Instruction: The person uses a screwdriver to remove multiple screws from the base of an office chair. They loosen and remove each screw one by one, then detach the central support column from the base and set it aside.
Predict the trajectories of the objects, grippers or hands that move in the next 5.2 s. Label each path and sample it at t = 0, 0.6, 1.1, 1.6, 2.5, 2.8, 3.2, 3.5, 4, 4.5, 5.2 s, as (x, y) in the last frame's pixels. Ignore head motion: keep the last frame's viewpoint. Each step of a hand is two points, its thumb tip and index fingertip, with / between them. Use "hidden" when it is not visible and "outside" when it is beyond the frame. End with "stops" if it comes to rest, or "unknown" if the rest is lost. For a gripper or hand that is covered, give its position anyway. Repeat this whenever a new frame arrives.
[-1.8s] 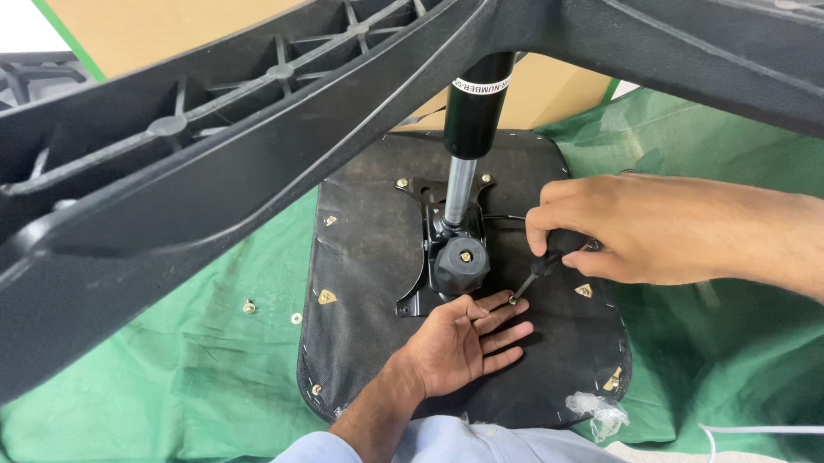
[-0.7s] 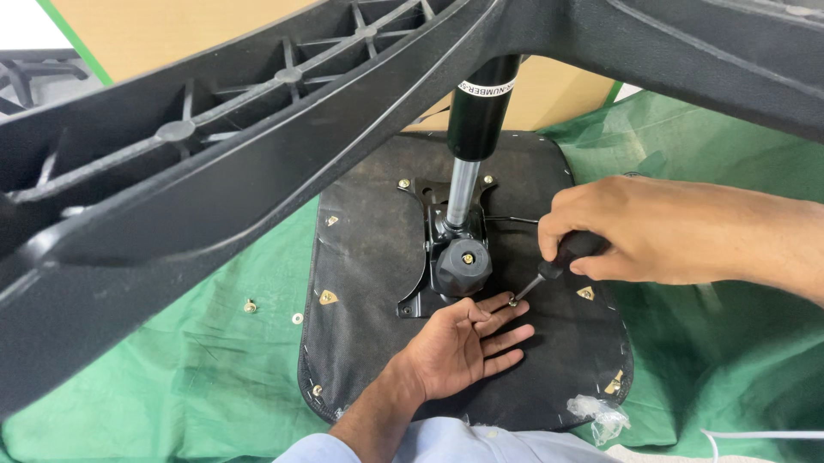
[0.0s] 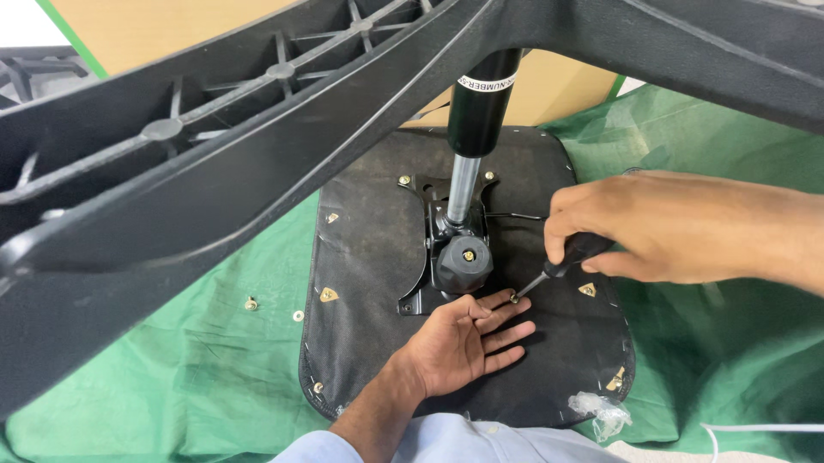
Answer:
black-handled screwdriver: (555, 266) (563, 267) (557, 266) (562, 257) (560, 312) (542, 279) (538, 279) (529, 285) (535, 290) (536, 293) (545, 312)
brass screw: (514, 300) (511, 299) (513, 299) (515, 298) (495, 317) (487, 326) (489, 327) (497, 322) (509, 321) (508, 327) (495, 358)
small metal washer: hidden hidden hidden hidden (503, 317) (503, 320) (507, 310) (504, 314) (505, 317) (506, 320) (530, 341)
left hand: (487, 313)/(515, 295) (487, 313)/(516, 295) (487, 313)/(514, 295) (488, 313)/(516, 295) (496, 322)/(495, 315) (484, 328)/(479, 322) (483, 331)/(476, 327) (491, 326)/(484, 310) (503, 332)/(502, 310) (499, 352)/(506, 328) (491, 361)/(494, 339)
right hand: (584, 278)/(558, 257) (580, 260)/(590, 251) (568, 284)/(553, 256) (580, 264)/(581, 232) (591, 329)/(569, 340) (530, 315)/(536, 300) (513, 315)/(519, 294) (512, 319)/(519, 313) (514, 322)/(514, 311) (513, 324)/(518, 313) (527, 353)/(545, 342)

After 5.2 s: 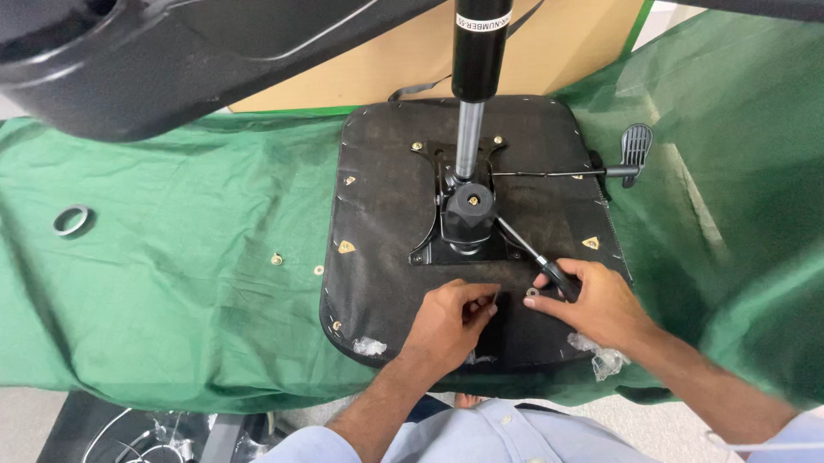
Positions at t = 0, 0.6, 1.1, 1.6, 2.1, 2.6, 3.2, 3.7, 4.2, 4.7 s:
black-handled screwdriver: (547, 266) (538, 269) (543, 257) (543, 257) (539, 261) (650, 159) (658, 130) (663, 160) (664, 172) (661, 177)
brass screw: (494, 298) (504, 303) (509, 285) (511, 286) (511, 287) (332, 233) (317, 238) (305, 242) stops
small metal washer: (532, 293) (523, 293) (514, 279) (515, 283) (512, 285) hidden hidden hidden hidden hidden
left hand: (493, 310)/(497, 290) (500, 314)/(506, 298) (509, 292)/(511, 276) (515, 294)/(513, 273) (511, 294)/(514, 280) (331, 235)/(328, 224) (352, 226)/(341, 211) (461, 123)/(458, 110) (450, 196)/(426, 176) (459, 269)/(426, 195)
right hand: (529, 304)/(547, 295) (525, 297)/(539, 293) (519, 280)/(520, 282) (520, 283)/(519, 282) (515, 287)/(513, 288) (629, 168)/(675, 126) (624, 120)/(629, 140) (639, 125)/(636, 164) (644, 128)/(642, 175) (646, 131)/(646, 175)

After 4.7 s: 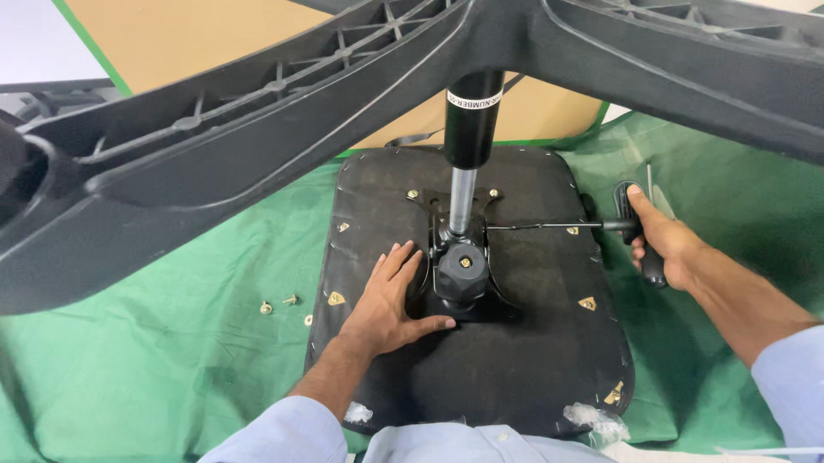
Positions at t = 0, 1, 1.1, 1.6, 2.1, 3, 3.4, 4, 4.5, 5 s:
black-handled screwdriver: (650, 234) (518, 135) (528, 98) (420, 177) (327, 122) (311, 114) (380, 143) (385, 135) stops
black five-legged chair base: (494, 23) (494, 23) (494, 23) outside outside outside (588, 27) stops
left hand: (448, 330)/(416, 251) (410, 220)/(393, 195) (418, 216)/(400, 202) (422, 244)/(412, 214) (417, 248)/(417, 218) (391, 256)/(405, 229) (400, 236)/(408, 203) (412, 204)/(413, 198) stops
right hand: (633, 190)/(636, 232) (516, 141)/(517, 126) (508, 115)/(514, 112) (427, 197)/(445, 100) (324, 139)/outside (318, 123)/outside (383, 129)/(392, 93) (387, 121)/(388, 92) (394, 127)/(395, 98) (388, 127)/(392, 109)

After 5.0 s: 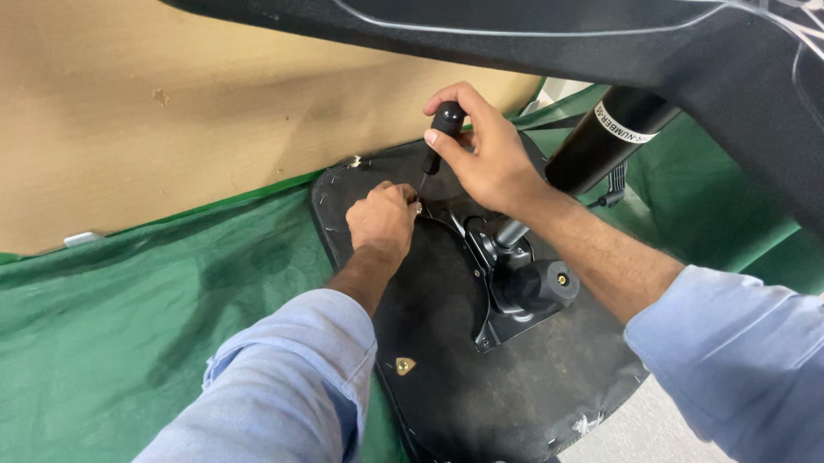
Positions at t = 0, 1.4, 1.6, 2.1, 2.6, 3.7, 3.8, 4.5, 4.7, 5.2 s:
black-handled screwdriver: (435, 152) (444, 166) (440, 167) (443, 172) (439, 172) (427, 177) (431, 174) (441, 158) (445, 167) (443, 169)
left hand: (419, 208)/(414, 202) (421, 209)/(415, 210) (421, 210)/(415, 209) (419, 211)/(415, 212) (421, 211)/(417, 212) (420, 212)/(416, 209) (420, 212)/(418, 207) (419, 220)/(415, 209) (420, 221)/(415, 210) (428, 248)/(414, 208)
right hand: (430, 139)/(431, 114) (432, 132)/(471, 128) (428, 146)/(450, 139) (445, 158)/(484, 165) (432, 154)/(459, 142) (421, 93)/(424, 143) (423, 92)/(437, 146) (444, 164)/(420, 140) (448, 155)/(493, 155) (424, 164)/(434, 133)

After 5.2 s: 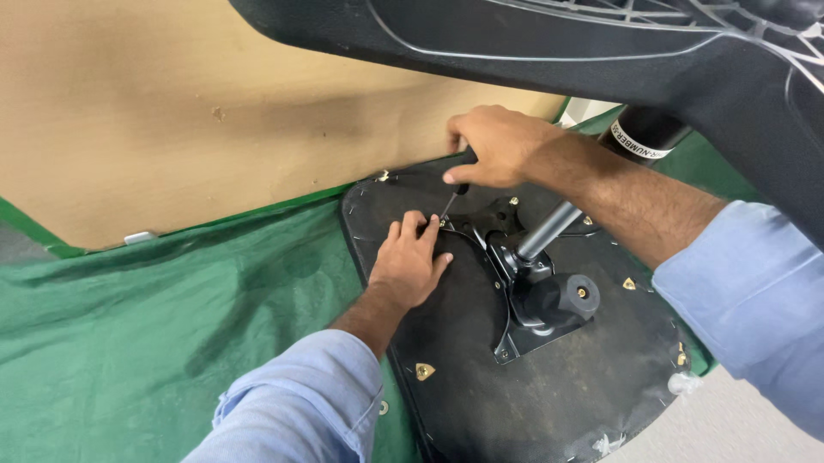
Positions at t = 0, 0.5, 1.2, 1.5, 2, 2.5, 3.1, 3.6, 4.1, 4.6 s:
left hand: (447, 258)/(434, 219) (458, 298)/(435, 248) (458, 324)/(429, 273) (463, 332)/(430, 276) stops
right hand: (446, 176)/(456, 148) (477, 180)/(441, 164) (467, 172)/(490, 160) (460, 163)/(511, 170) (467, 186)/(469, 169) (472, 195)/(458, 182) (466, 183)/(515, 185) (471, 204)/(471, 193) (441, 145)/(467, 153) (459, 178)/(495, 180)

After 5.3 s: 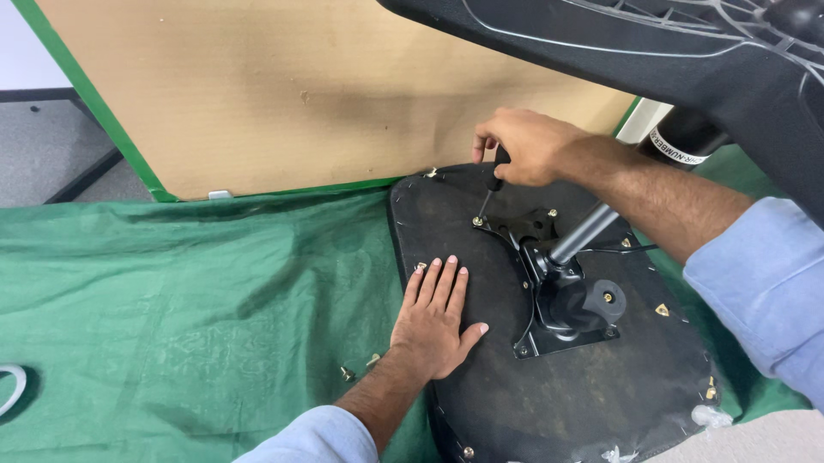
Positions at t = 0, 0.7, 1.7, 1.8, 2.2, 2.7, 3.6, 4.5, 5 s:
black-handled screwdriver: (497, 175) (505, 184) (504, 195) (506, 187) (511, 185) (507, 185) (508, 181) (511, 178) (516, 181)
right hand: (489, 176)/(476, 156) (512, 194)/(502, 180) (506, 191)/(512, 184) (502, 192)/(489, 175) (503, 177)/(497, 161) (496, 177)/(496, 162) (515, 183)/(504, 158) (511, 188)/(512, 169) (519, 184)/(504, 160)

